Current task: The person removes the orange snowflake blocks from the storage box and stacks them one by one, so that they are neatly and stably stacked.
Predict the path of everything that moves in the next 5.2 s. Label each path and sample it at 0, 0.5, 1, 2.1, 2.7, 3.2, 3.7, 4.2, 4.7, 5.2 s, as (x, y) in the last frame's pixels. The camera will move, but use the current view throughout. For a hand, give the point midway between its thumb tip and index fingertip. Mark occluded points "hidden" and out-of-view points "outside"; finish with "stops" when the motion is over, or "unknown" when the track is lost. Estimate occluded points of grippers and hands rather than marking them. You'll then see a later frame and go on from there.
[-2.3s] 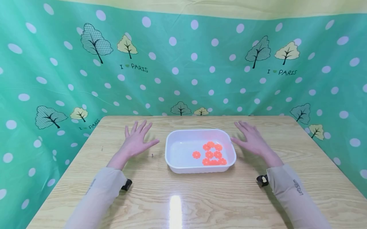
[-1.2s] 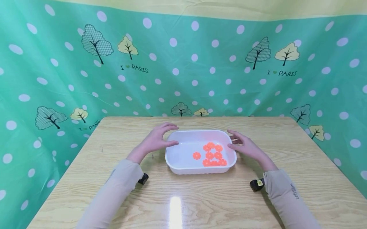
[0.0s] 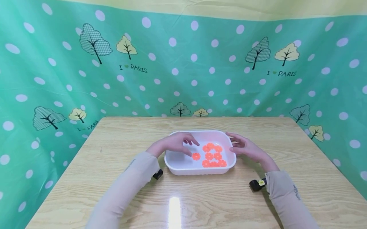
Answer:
orange snowflake block: (196, 156) (196, 156) (197, 156) (195, 156) (195, 155) (196, 153) (192, 148) (182, 144) (170, 142) (157, 143)
left hand: (193, 151) (195, 155) (195, 159) (193, 159) (194, 158) (195, 156) (191, 151) (181, 146) (170, 145) (155, 145)

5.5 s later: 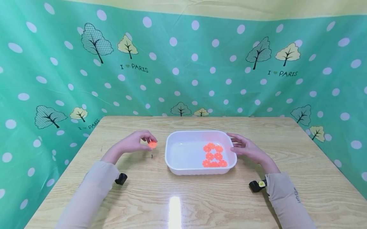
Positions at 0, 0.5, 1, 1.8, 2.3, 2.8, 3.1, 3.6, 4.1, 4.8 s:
orange snowflake block: (153, 144) (148, 148) (147, 151) stops
left hand: (151, 147) (147, 150) (146, 153) (145, 155) (145, 155) (147, 150) (151, 144) (166, 139) (181, 141) (195, 149)

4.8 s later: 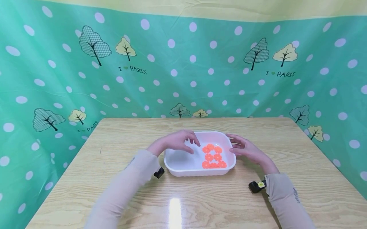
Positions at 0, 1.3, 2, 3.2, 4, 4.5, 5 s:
orange snowflake block: (206, 165) (206, 165) (208, 164) (207, 163) (206, 160) (202, 154) (195, 148)
left hand: (194, 150) (207, 165) (211, 169) (207, 166) (204, 162) (201, 157) (194, 151)

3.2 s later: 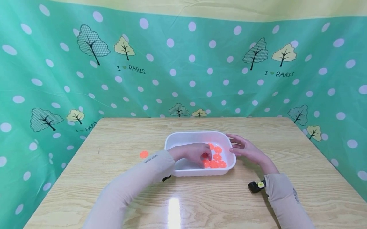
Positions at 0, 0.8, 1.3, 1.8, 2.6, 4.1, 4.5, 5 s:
orange snowflake block: (206, 163) (205, 160) (201, 154) (194, 148) (184, 142) (150, 143) (147, 147) (145, 152)
left hand: (206, 166) (203, 162) (200, 157) (193, 151) (183, 145) (150, 145) (146, 150) (144, 154)

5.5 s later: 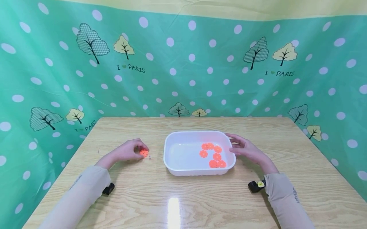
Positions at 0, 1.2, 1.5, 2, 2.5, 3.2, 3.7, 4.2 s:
left hand: (143, 155) (144, 151) (148, 146) (162, 142) (179, 145) (200, 156) (209, 165) (212, 167)

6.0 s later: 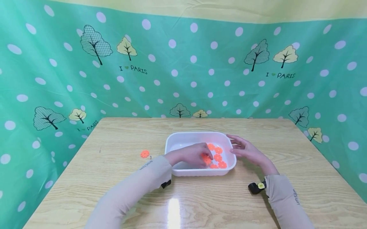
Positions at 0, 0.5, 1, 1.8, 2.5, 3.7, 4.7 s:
orange snowflake block: (207, 160) (200, 152) (191, 146) (172, 142) (153, 146) (146, 153) (145, 155)
left hand: (208, 165) (201, 155) (191, 149) (172, 145) (152, 148) (145, 156) (153, 149)

